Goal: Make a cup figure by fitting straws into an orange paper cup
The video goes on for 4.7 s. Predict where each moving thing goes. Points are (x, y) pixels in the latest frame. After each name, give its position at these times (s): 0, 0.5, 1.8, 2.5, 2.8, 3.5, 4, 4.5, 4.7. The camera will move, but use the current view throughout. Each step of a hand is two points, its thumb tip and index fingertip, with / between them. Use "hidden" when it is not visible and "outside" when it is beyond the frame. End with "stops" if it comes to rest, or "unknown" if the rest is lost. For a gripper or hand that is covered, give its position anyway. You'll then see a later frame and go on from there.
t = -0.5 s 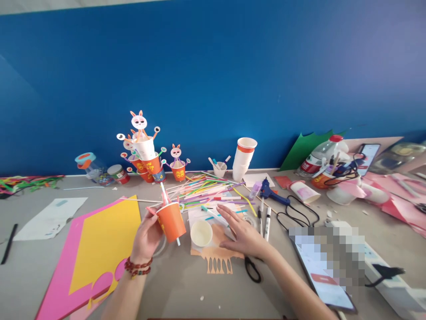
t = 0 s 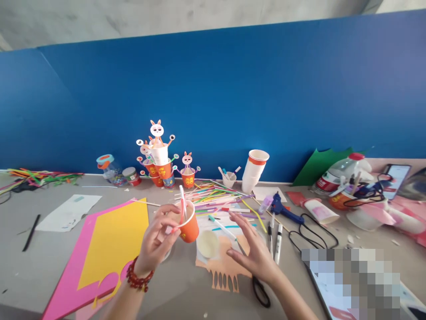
orange paper cup with straws: (188, 224) (210, 226) (194, 219) (173, 213) (180, 221) (198, 239) (198, 238) (183, 221) (168, 215)
left hand: (177, 227)/(178, 229) (206, 239)/(204, 225) (201, 233)/(179, 206) (181, 222)/(162, 196) (187, 230)/(169, 202) (207, 257)/(183, 212) (208, 257)/(183, 210) (191, 229)/(169, 199) (177, 217)/(163, 197)
right hand: (228, 249)/(232, 216) (210, 243)/(214, 218) (275, 219)/(277, 234) (260, 252)/(257, 249) (246, 253)/(242, 247) (213, 263)/(213, 259) (213, 263)/(213, 258) (231, 251)/(226, 239) (253, 245)/(251, 246)

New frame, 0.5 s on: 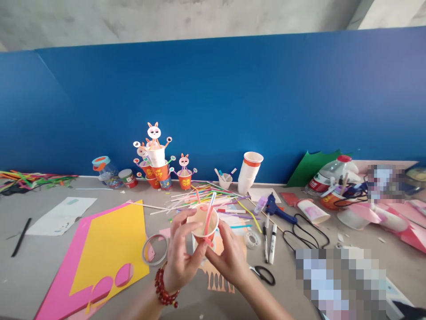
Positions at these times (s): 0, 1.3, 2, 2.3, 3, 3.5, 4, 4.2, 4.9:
orange paper cup with straws: (205, 227) (189, 220) (169, 215) (175, 222) (193, 240) (193, 238) (178, 222) (164, 217) (166, 211)
left hand: (201, 239)/(199, 225) (197, 234)/(175, 207) (177, 224)/(158, 198) (183, 231)/(165, 203) (203, 257)/(178, 213) (203, 257)/(179, 211) (186, 230)/(165, 200) (173, 219)/(158, 199) (172, 211)/(164, 197)
right hand: (205, 243)/(209, 219) (268, 218)/(269, 233) (254, 252)/(251, 249) (240, 252)/(237, 247) (208, 263)/(208, 259) (208, 263)/(208, 257) (226, 250)/(221, 239) (248, 244)/(245, 245) (268, 258)/(265, 256)

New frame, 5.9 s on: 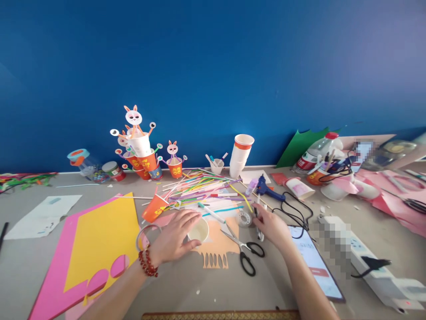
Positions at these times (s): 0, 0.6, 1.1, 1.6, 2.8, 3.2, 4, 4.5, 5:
black pen: (257, 219) (214, 263) (190, 264) (197, 263) (224, 225) (224, 225) (209, 205) hidden hidden
right hand: (258, 217)/(253, 207) (218, 264)/(211, 262) (197, 260)/(194, 264) (203, 264)/(202, 272) (215, 228)/(214, 233) (216, 230)/(215, 232) (202, 205)/(201, 208) (181, 214)/(180, 212) (174, 214)/(172, 212)

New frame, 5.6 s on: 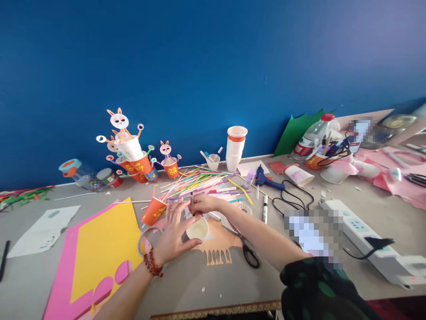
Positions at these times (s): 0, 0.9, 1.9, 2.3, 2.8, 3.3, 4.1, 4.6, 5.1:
short white paper cup: (197, 229) (197, 228) (195, 224) (225, 174) (240, 172) stops
black pen: hidden (245, 207) (257, 204) (248, 207) stops
black-handled scissors: (243, 242) (243, 242) (243, 242) (243, 242) (243, 242) (243, 242) (250, 243) (238, 246) (228, 234)
white paper sheet: hidden hidden (202, 229) (202, 229) (202, 229) (202, 229) (200, 221) stops
left hand: (200, 239)/(201, 216) (199, 239)/(201, 218) (198, 235)/(197, 208) (229, 179)/(226, 163) (244, 178)/(244, 166) (235, 184)/(235, 169) (200, 249)/(199, 228) (195, 241)/(198, 241) (192, 237)/(200, 232)
right hand: (187, 213)/(187, 212) (240, 207)/(237, 211) (259, 206)/(251, 196) (245, 216)/(236, 212) (257, 213)/(249, 210) (256, 213)/(249, 209) (266, 252)/(265, 251) (245, 251)/(245, 247) (234, 236)/(236, 242)

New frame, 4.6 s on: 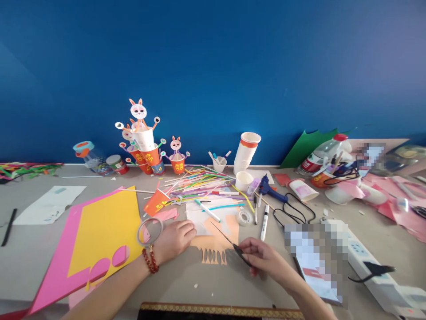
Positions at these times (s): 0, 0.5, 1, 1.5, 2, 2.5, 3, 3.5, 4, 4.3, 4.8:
black-handled scissors: (236, 248) (229, 234) (232, 238) (227, 238) (227, 230) (220, 228) (220, 228) (219, 227) (219, 224) (216, 220) (212, 218)
left hand: (194, 237)/(196, 238) (191, 233)/(199, 230) (188, 225)/(188, 217) (202, 229)/(198, 228) (203, 233)/(199, 228) (203, 232)/(200, 227) (202, 232)/(201, 226) (201, 232)/(197, 229) stops
right hand: (242, 254)/(242, 251) (234, 238)/(234, 245) (229, 239)/(236, 250) (226, 240)/(233, 252) (223, 234)/(235, 242) (216, 231)/(228, 237) (217, 231)/(228, 238) (217, 232)/(227, 235) (219, 229)/(229, 230) (216, 225)/(224, 226) (213, 222)/(220, 225)

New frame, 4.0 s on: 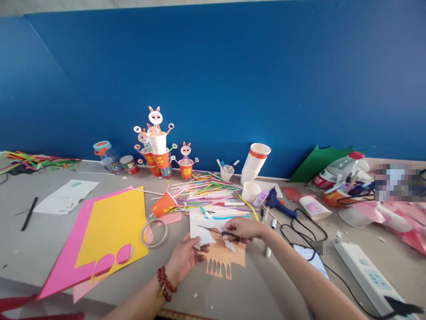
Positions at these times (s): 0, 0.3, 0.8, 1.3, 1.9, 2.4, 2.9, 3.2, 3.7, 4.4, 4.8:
black-handled scissors: (223, 233) (220, 229) (217, 226) (217, 225) (215, 228) (215, 221) (229, 220) (226, 224) (220, 231) (212, 235) (212, 236)
white paper sheet: (202, 222) (202, 221) (202, 220) (201, 220) (201, 220) (224, 220) stops
small white paper cutout: hidden hidden hidden hidden hidden (202, 235) (209, 227) (209, 233) (199, 220) stops
left hand: (203, 237)/(201, 235) (204, 236)/(203, 234) (204, 236)/(204, 234) (203, 237)/(202, 234) (201, 239)/(197, 238) (204, 239)/(203, 237) (212, 230)/(212, 225) (214, 235)/(213, 235) (198, 217)/(199, 210) (198, 219)/(200, 214) (200, 221)/(203, 218)
right hand: (223, 238)/(233, 241) (220, 234)/(228, 236) (217, 230)/(224, 234) (220, 231)/(223, 229) (219, 235)/(223, 233) (213, 224)/(219, 227) (218, 227)/(226, 225) (217, 232)/(227, 227) (215, 236)/(220, 239) (210, 245)/(212, 250) (210, 245)/(212, 250)

